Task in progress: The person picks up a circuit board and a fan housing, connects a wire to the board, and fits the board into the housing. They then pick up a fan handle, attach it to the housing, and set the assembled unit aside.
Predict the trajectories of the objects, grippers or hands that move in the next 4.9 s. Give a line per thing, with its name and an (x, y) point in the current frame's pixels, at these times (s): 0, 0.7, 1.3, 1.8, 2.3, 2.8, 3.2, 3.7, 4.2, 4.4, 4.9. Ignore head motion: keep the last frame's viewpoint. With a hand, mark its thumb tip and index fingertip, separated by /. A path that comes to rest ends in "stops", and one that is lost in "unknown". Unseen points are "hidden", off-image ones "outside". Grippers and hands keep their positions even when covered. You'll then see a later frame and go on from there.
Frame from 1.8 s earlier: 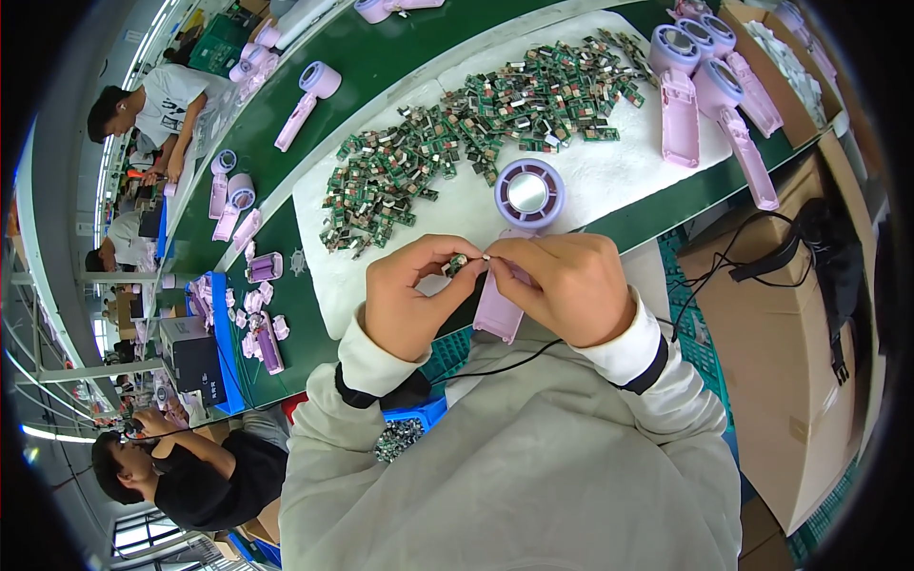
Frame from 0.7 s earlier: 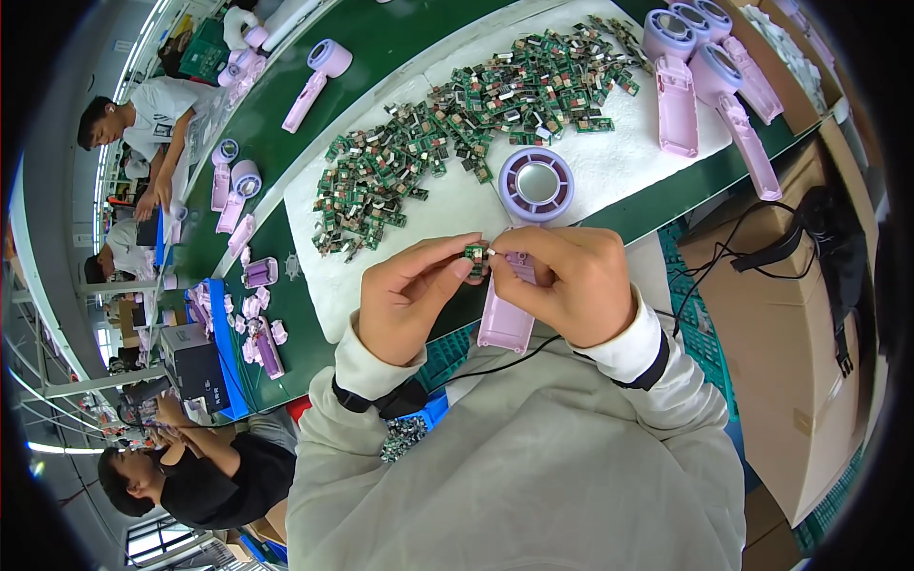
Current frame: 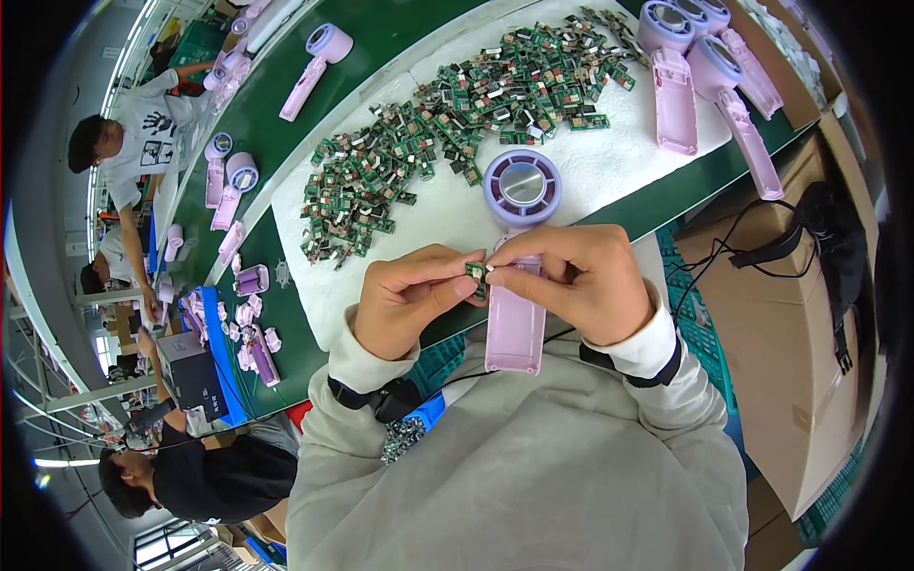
pink and purple fan housing: (518, 250) (516, 246) (518, 246) (518, 247) (517, 238) (459, 238) outside outside stops
pink and purple fan housing: (316, 67) (316, 67) (316, 67) (316, 67) (316, 67) (316, 67) (316, 67) (316, 67) outside outside (535, 219)
left hand: (462, 293)/(478, 258) (463, 281)/(475, 247) (475, 285)/(485, 249) (476, 287)/(487, 254) (467, 283)/(476, 252) (415, 292)/(420, 204) (309, 24)/(314, 22) (392, 20)/(379, 20) outside/(387, 3) (410, 44)/(389, 50) (487, 250)/(463, 242)
right hand: (506, 276)/(500, 254) (511, 283)/(496, 264) (520, 273)/(518, 260) (522, 273)/(520, 257) (505, 279)/(504, 264) (553, 268)/(545, 249) (529, 192)/(532, 189) (521, 190)/(533, 192) (525, 192)/(534, 189) (546, 194)/(545, 180) (510, 244)/(500, 214)

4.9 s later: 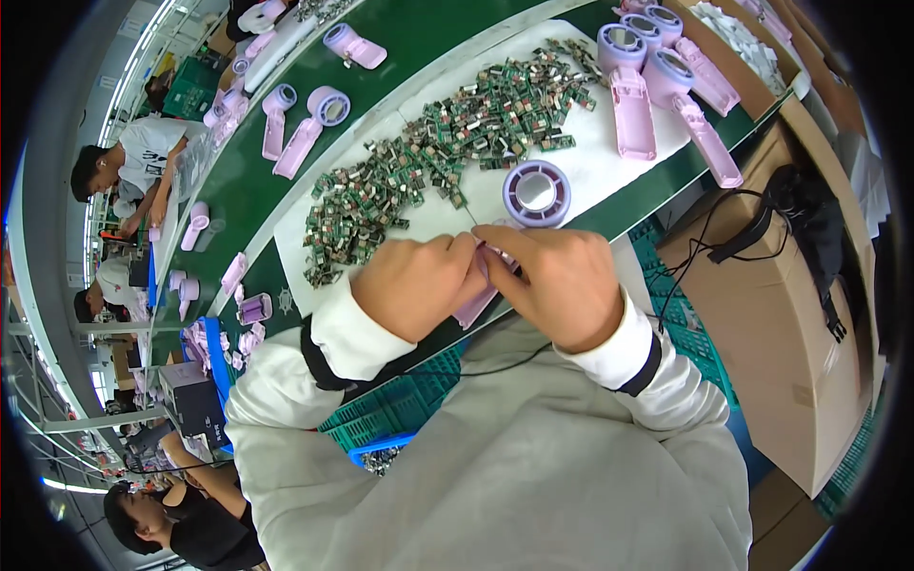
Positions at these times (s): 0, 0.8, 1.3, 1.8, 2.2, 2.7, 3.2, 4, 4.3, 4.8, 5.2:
pink and purple fan housing: (514, 233) (504, 251) (503, 252) (496, 248) (502, 250) (507, 250) (506, 256) (506, 285) (508, 283) (518, 285) (505, 281)
small green circuit board: hidden hidden hidden hidden (369, 235) (357, 234) (347, 237) (459, 293) (465, 298) (491, 287) (479, 282)
left hand: (475, 268)/(453, 262) (469, 303)/(450, 295) (379, 262)/(361, 241) (371, 242)/(358, 220) (364, 247)/(369, 225) (356, 248)/(360, 225) (352, 248)/(354, 227) (450, 313)/(452, 277) (453, 312)/(459, 281) (472, 314)/(475, 280) (473, 302)/(476, 269)
right hand: (494, 259)/(484, 232) (493, 267)/(491, 261) (489, 275)/(493, 267) (486, 272)/(488, 266) (491, 270)/(490, 266) (496, 270)/(495, 263) (497, 273)/(495, 265) (490, 300)/(490, 287) (499, 302)/(496, 290) (503, 308)/(497, 293) (511, 304)/(488, 279)

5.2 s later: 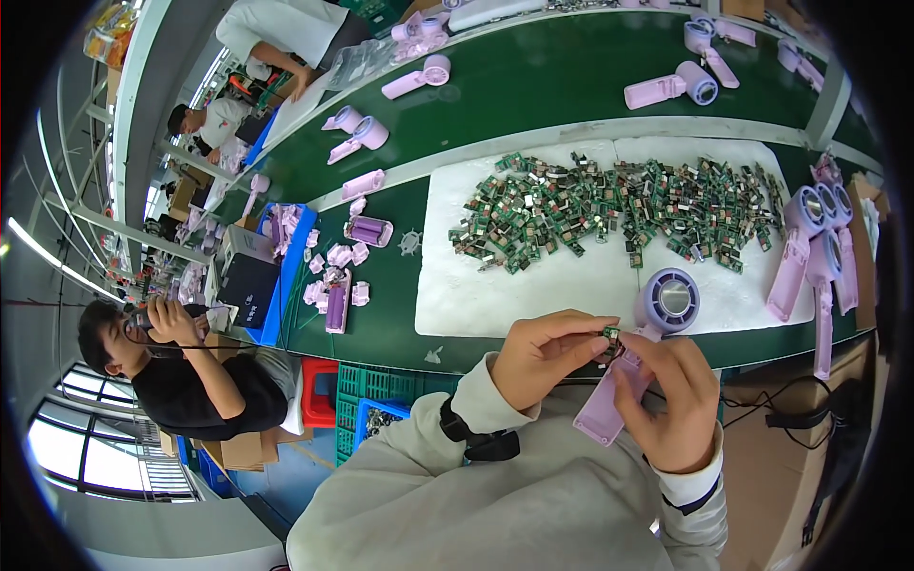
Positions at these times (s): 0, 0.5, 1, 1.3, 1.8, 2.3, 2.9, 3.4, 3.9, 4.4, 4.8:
pink and purple fan housing: (640, 350) (645, 347) (650, 342) (650, 345) (654, 344) (657, 347) (648, 343) (647, 345) (619, 76) (655, 65) (684, 58)
pink and purple fan housing: (671, 89) (671, 89) (671, 89) (671, 89) (671, 89) (671, 89) (671, 89) (671, 89) (671, 89) (671, 89) (808, 73)
small green circuit board: (610, 334) (613, 335) (598, 325) (602, 328) (608, 336) (614, 351) (610, 348) (602, 348) (582, 62) hidden hidden
left hand: (595, 348)/(614, 321) (598, 353)/(616, 327) (584, 340)/(600, 310) (584, 345)/(603, 315) (593, 347)/(609, 321) (593, 357)/(613, 337) (585, 361)/(606, 336) (594, 398)/(614, 319) (584, 70)/(581, 67) (710, 68)/(688, 47) (769, 98)/(758, 93)
right hand: (631, 370)/(631, 341) (630, 363)/(631, 345) (615, 361)/(624, 342) (613, 361)/(621, 345) (633, 357)/(643, 342) (637, 367)/(645, 351) (622, 367)/(630, 357) (619, 368)/(632, 361) (650, 317)/(664, 338) (647, 311)/(657, 334) (636, 315)/(651, 338)

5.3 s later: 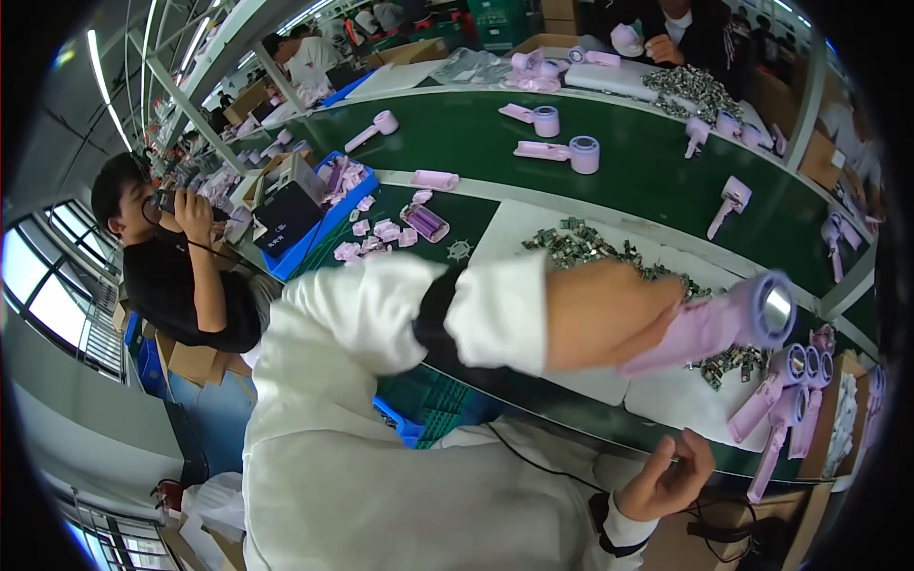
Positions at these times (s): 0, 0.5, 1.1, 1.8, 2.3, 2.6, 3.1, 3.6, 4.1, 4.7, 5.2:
pink and purple fan housing: (717, 323) (654, 430) (656, 427) (655, 428) (653, 440) (656, 431) (638, 423) (660, 418) (646, 417) (648, 419) (649, 425)
small green circuit board: hidden hidden hidden hidden hidden hidden (581, 358) (612, 381) (603, 387) (612, 406) (617, 397)
left hand: (667, 325)/(654, 311) (613, 420)/(609, 408) (626, 412)/(631, 398) (617, 418)/(626, 408) (525, 312)/(531, 285) (518, 312)/(526, 294) (570, 368)/(588, 347) (602, 394)/(620, 372) (602, 402)/(611, 380) (606, 412)/(618, 395) (603, 406)/(626, 387)
right hand: (669, 430)/(668, 425) (653, 421)/(660, 407) (644, 426)/(654, 414) (631, 420)/(646, 420) (635, 433)/(642, 429) (637, 430)/(642, 427) (619, 419)/(622, 416) (631, 410)/(638, 403) (615, 417)/(623, 409) (621, 419)/(626, 409) (628, 420)/(633, 415)

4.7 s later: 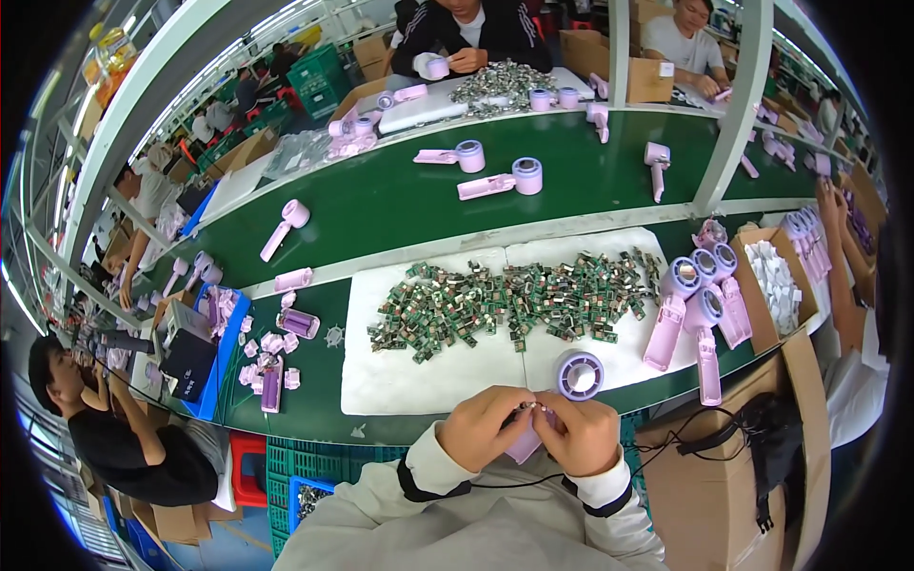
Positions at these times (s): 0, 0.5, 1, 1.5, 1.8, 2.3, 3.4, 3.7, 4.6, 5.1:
pink and purple fan housing: (557, 403) (562, 407) (562, 410) (561, 412) (562, 411) (572, 419) (563, 416) (561, 415) (561, 422) (561, 410)
small green circuit board: (526, 405) (524, 397) (532, 405) (532, 408) (533, 406) (551, 414) (542, 420) stops
left hand: (524, 412)/(525, 395) (516, 409)/(528, 384) (518, 413)/(533, 391) (516, 416)/(531, 397) (519, 416)/(534, 397) (534, 425)/(548, 411) (527, 428)/(544, 408) (524, 430)/(540, 408) (526, 436)/(541, 416) (525, 427)/(541, 407)
right hand: (540, 412)/(539, 401) (546, 409)/(549, 403) (545, 416)/(548, 407) (543, 418)/(545, 410) (545, 418)/(547, 410) (562, 425)/(565, 416) (554, 430)/(556, 420) (553, 435)/(549, 422) (553, 439)/(557, 432) (555, 432)/(557, 418)

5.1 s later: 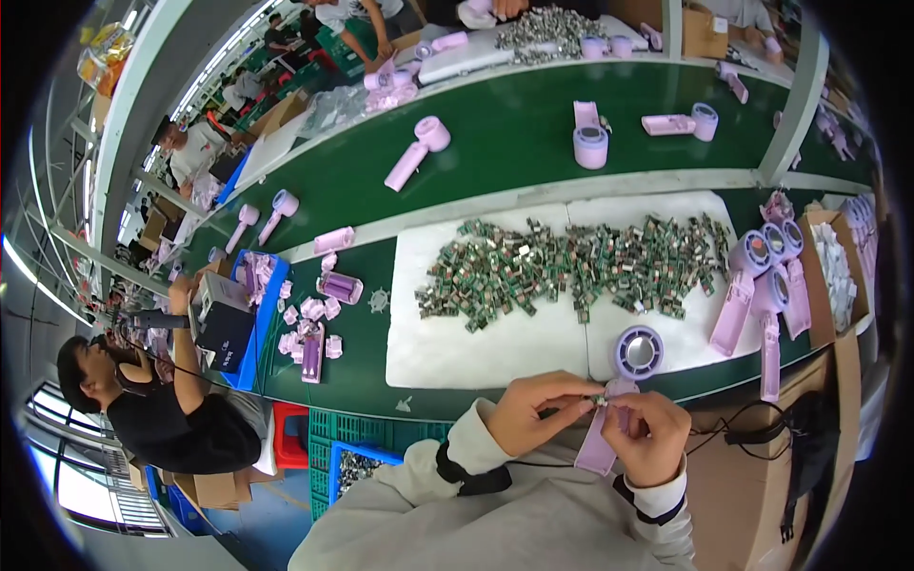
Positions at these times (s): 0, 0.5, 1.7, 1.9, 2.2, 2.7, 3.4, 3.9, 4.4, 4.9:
pink and purple fan housing: (621, 391) (618, 400) (627, 396) (626, 398) (626, 398) (621, 400) (625, 398) (587, 291) (443, 142) (445, 137)
pink and purple fan housing: (418, 151) (418, 151) (418, 151) (418, 151) (418, 151) (418, 151) (418, 151) (418, 151) (418, 151) (541, 113)
small green circuit board: (600, 401) (600, 403) (588, 398) (592, 398) (590, 400) (587, 404) (591, 403) (538, 269) hidden hidden
left hand: (582, 408)/(600, 387) (580, 411)/(600, 389) (570, 412)/(588, 389) (576, 409)/(594, 385) (574, 412)/(592, 389) (570, 412)/(587, 394) (575, 423)/(586, 382) (543, 304)/(565, 247) (394, 143)/(395, 135) (541, 136)/(519, 124)
right hand: (612, 415)/(617, 401) (613, 415)/(620, 405) (615, 415)/(624, 404) (614, 417)/(620, 405) (613, 415)/(619, 407) (609, 419)/(614, 410) (600, 414)/(610, 407) (655, 380)/(662, 371) (616, 373)/(621, 370) (624, 379)/(629, 376)

